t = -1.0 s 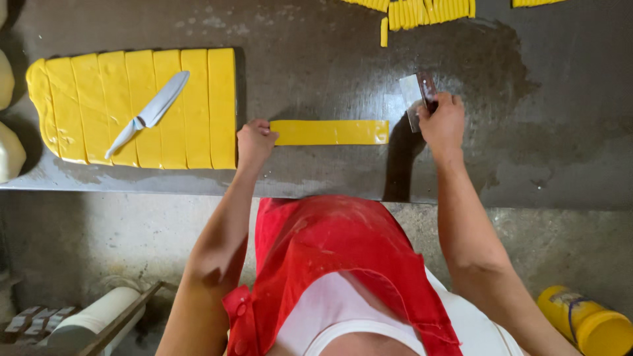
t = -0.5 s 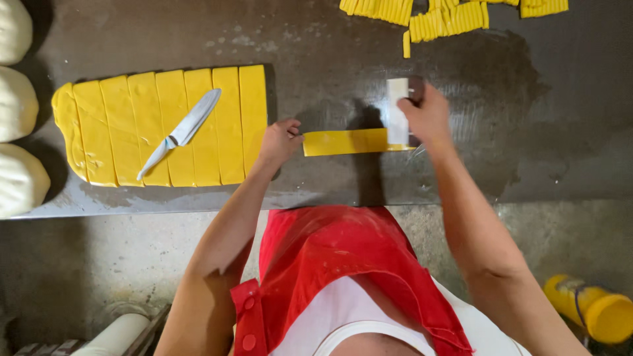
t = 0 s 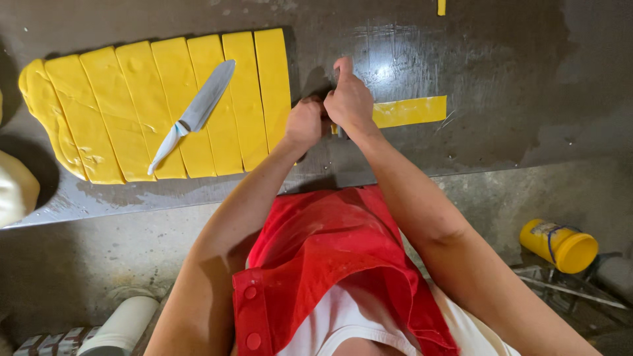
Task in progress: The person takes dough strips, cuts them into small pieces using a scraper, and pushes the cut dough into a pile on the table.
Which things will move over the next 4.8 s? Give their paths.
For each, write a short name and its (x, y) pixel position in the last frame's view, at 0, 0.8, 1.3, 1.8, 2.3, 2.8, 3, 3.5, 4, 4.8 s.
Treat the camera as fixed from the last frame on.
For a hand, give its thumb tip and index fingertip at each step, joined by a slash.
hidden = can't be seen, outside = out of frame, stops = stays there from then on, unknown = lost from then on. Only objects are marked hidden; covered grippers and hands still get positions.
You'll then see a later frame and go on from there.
metal dough scraper with brown handle: (336, 97) (347, 95) (346, 96) (353, 97) (353, 88) (357, 68) (359, 95) (356, 76) (362, 62) (362, 93)
left hand: (330, 122)/(328, 113) (342, 125)/(342, 108) (343, 127)/(343, 109) (348, 128)/(347, 108) (349, 128)/(349, 102) (350, 134)/(351, 108) (351, 132)/(352, 108) (350, 132)/(352, 106) (351, 137)/(352, 112) (352, 135)/(354, 106)
right hand: (336, 92)/(340, 66) (349, 91)/(354, 67) (349, 85)/(355, 60) (355, 91)/(361, 67) (356, 80)/(363, 56) (360, 67)/(367, 45) (361, 92)/(367, 69) (357, 75)/(363, 51) (364, 66)/(373, 44) (366, 87)/(371, 62)

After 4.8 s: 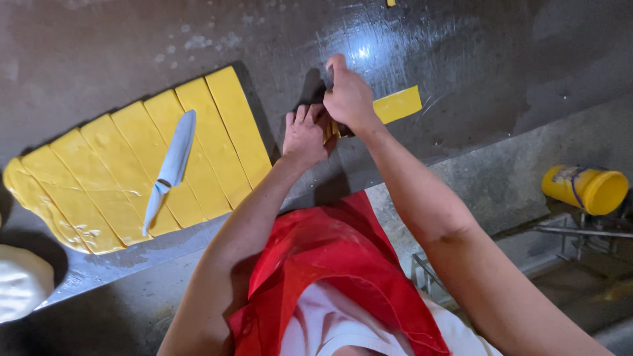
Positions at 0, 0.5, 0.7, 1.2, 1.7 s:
metal dough scraper with brown handle: (333, 97) (330, 75) (335, 101) (338, 79) (329, 63)
right hand: (335, 89)/(335, 63) (333, 71)/(335, 47) (337, 94)/(337, 69) (334, 74)/(335, 49) (330, 67)/(333, 42)

